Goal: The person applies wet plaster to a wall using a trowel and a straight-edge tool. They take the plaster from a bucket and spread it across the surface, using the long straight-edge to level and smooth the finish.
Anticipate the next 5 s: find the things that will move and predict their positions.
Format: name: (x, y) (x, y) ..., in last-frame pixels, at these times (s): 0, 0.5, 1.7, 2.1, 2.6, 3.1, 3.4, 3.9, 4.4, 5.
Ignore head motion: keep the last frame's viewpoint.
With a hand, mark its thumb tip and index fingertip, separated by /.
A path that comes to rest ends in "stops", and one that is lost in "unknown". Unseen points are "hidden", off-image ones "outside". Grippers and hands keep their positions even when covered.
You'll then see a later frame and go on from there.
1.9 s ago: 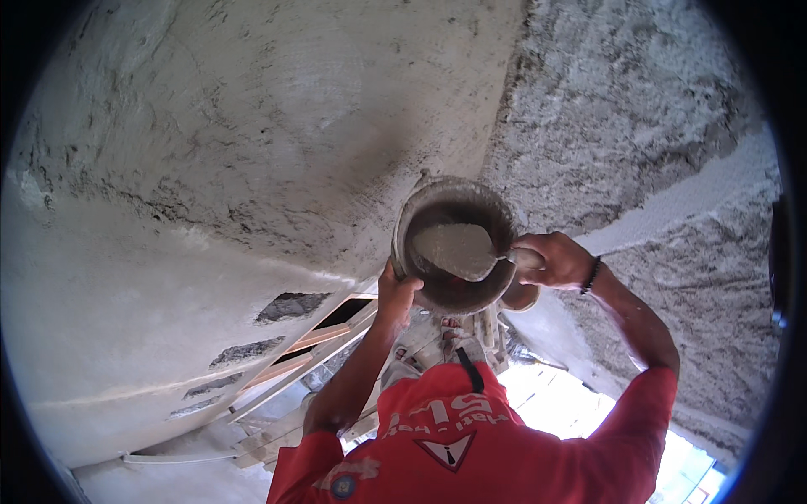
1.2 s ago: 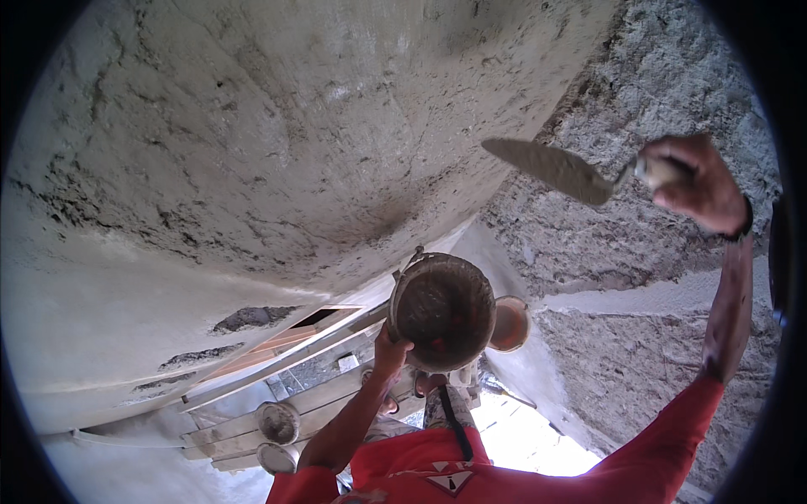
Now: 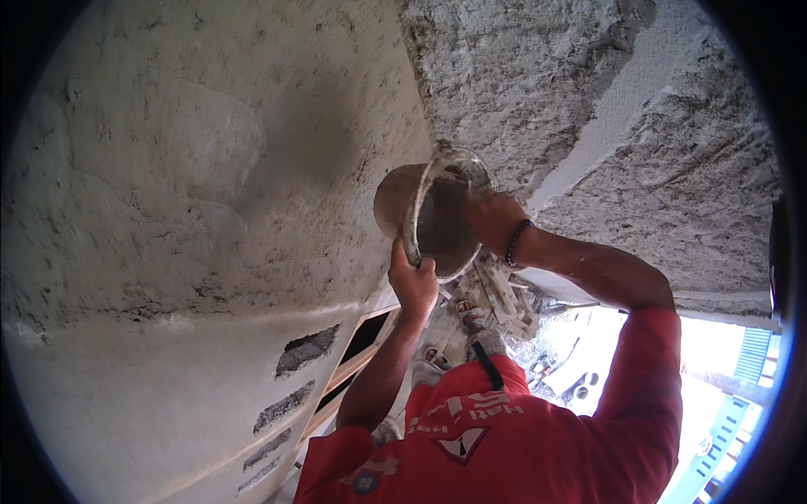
dark mortar-coated bucket: (432, 214) (436, 241) (365, 364) (382, 344) (445, 307) (467, 303) (472, 301) (472, 301) (463, 305) (463, 307)
pointed plastering trowel: (448, 212) (458, 253) (403, 198) (452, 253) (512, 304) (517, 256) (516, 256) hidden hidden hidden
left hand: (421, 260)/(408, 232) (418, 283)/(404, 246) (353, 394)/(340, 382) (370, 373)/(358, 356) (426, 335)/(416, 322) (456, 329)/(451, 322) (462, 326)/(457, 321) (463, 322)/(459, 317) (465, 326)/(462, 325) (417, 350)/(406, 342)
right hand: (480, 219)/(476, 207) (477, 274)/(467, 262) (388, 220)/(404, 201) (449, 301)/(457, 276) (514, 332)/(515, 320) (521, 266)/(521, 274) (522, 264)/(521, 261) (523, 325)/(523, 320) (512, 362)/(513, 359) (495, 354)/(495, 349)

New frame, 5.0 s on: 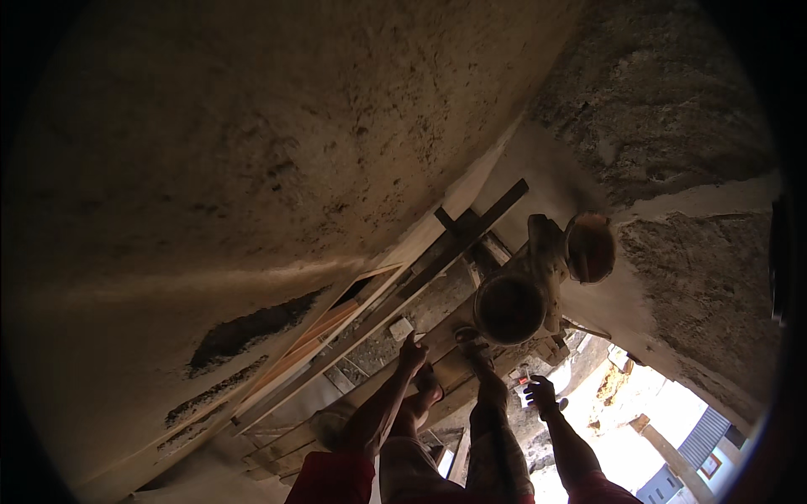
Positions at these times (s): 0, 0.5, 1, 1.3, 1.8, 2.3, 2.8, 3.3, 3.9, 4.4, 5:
left hand: (431, 347)/(418, 329) (352, 403)/(343, 388) (315, 432)/(306, 424) (344, 470)/(339, 464) outside/(351, 503) outside outside outside/(265, 503) outside (185, 494)/(184, 494) (151, 473)/(153, 476)
right hand: (532, 388)/(532, 379) (532, 387)/(529, 380) (528, 387)/(524, 382) (558, 351)/(553, 348) (415, 395)/(401, 380) (434, 429)/(435, 408) (239, 465)/(239, 448) unknown

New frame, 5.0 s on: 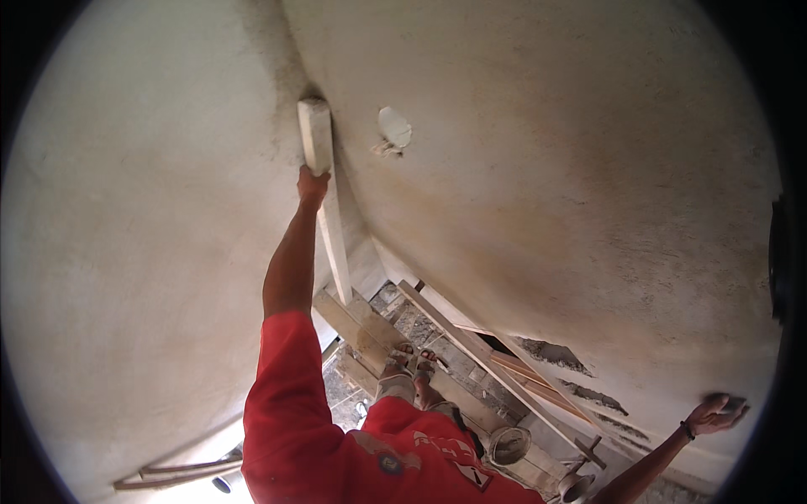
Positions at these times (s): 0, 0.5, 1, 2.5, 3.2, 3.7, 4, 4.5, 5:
long aluminium straight-edge: (325, 195) (385, 259) (556, 453) (490, 467) (524, 470) (560, 468) (570, 471) (580, 465) (588, 444)
left hand: (330, 175)/(310, 169) (402, 278)/(403, 252) (595, 495)/(612, 477) unknown
right hand: (728, 395)/(746, 399) (711, 417)/(731, 417) (487, 437)/(520, 434) outside outside outside/(590, 498) (602, 498)/(594, 495) (613, 491)/(608, 487) (617, 475)/(611, 472)

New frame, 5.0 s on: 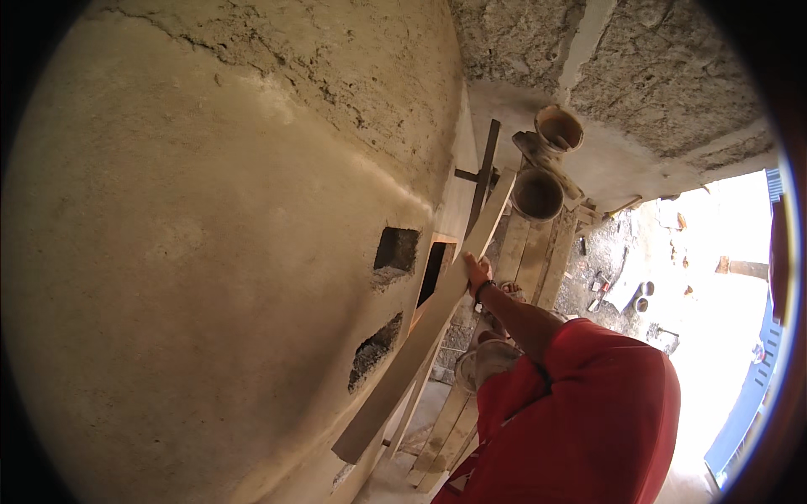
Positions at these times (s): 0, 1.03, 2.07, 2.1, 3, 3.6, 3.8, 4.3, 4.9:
long aluminium straight-edge: (440, 307) (421, 249) (415, 242) (414, 243) (394, 235) (371, 246) (353, 250) (319, 278) (424, 309)
left hand: outside (339, 391)/(340, 389) (343, 394)/(346, 387) (343, 394)/(346, 387) (322, 427)/(326, 416) (305, 458)/(308, 444) (301, 464)/(305, 452) (287, 494)/(290, 482) (302, 489)/(306, 477)
right hand: (467, 251)/(467, 257) (436, 219)/(431, 227) (433, 202)/(430, 211) (433, 200)/(430, 208) (412, 176)/(415, 184) (387, 192)/(393, 194) (367, 202)/(374, 202) (325, 261)/(337, 253) (445, 288)/(442, 285)

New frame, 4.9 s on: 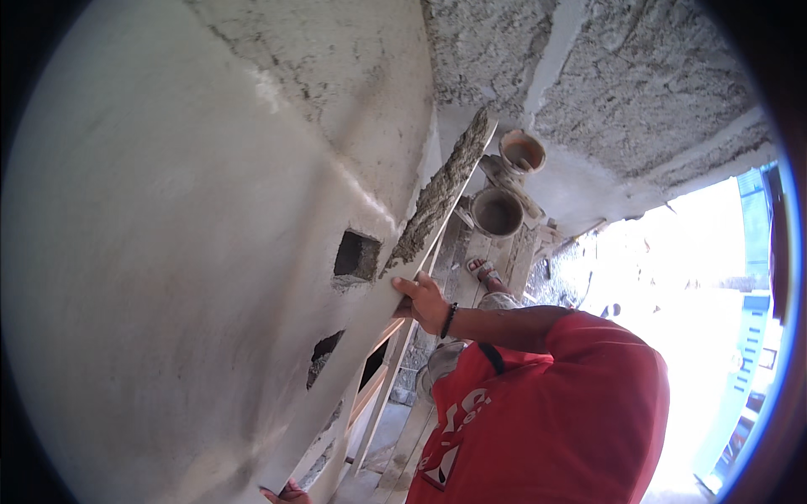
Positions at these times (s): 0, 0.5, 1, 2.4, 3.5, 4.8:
long aluminium straight-edge: (378, 306) (416, 283) (450, 217) (366, 254) (356, 207) (283, 231)
left hand: (260, 491)/(265, 480) (269, 437)/(261, 420) (461, 171)/(415, 153) (297, 416)/(297, 407) (280, 434)/(293, 433) (259, 489)/(268, 481)
right hand: (397, 280)/(395, 280) (453, 249)/(442, 255) (480, 212)/(473, 213) (395, 193)/(393, 200) (386, 130)/(387, 137) (306, 117)/(314, 129)

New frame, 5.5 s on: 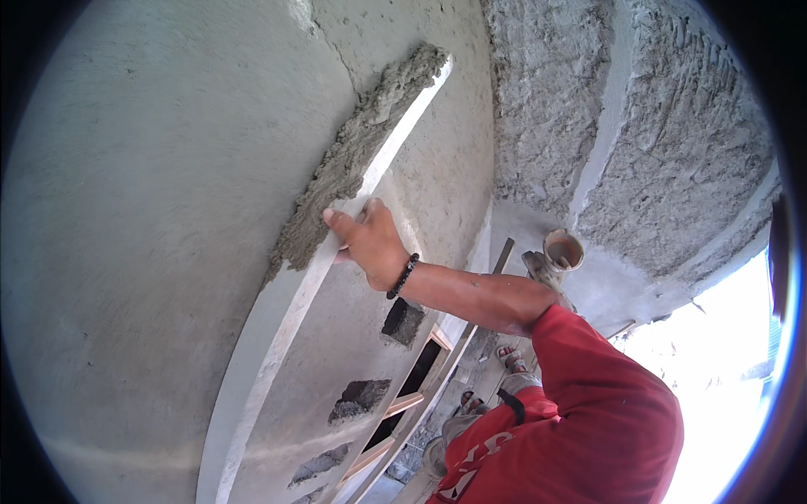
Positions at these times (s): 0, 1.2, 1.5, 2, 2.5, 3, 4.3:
long aluminium straight-edge: (300, 265) (449, 353) (470, 330) (509, 296) (481, 315) (420, 308) (370, 189)
left hand: outside (241, 493)/(239, 478) (304, 416)/(286, 386) (565, 223)/(532, 213) (513, 215)/(445, 180) (284, 457)/(284, 446) (228, 446)/(233, 435)
right hand: (328, 211)/(345, 214) (495, 318)/(493, 323) (508, 315)/(500, 318) (538, 301)/(526, 311) (526, 303)/(512, 305) (464, 254)/(459, 257) (427, 109)/(423, 118)

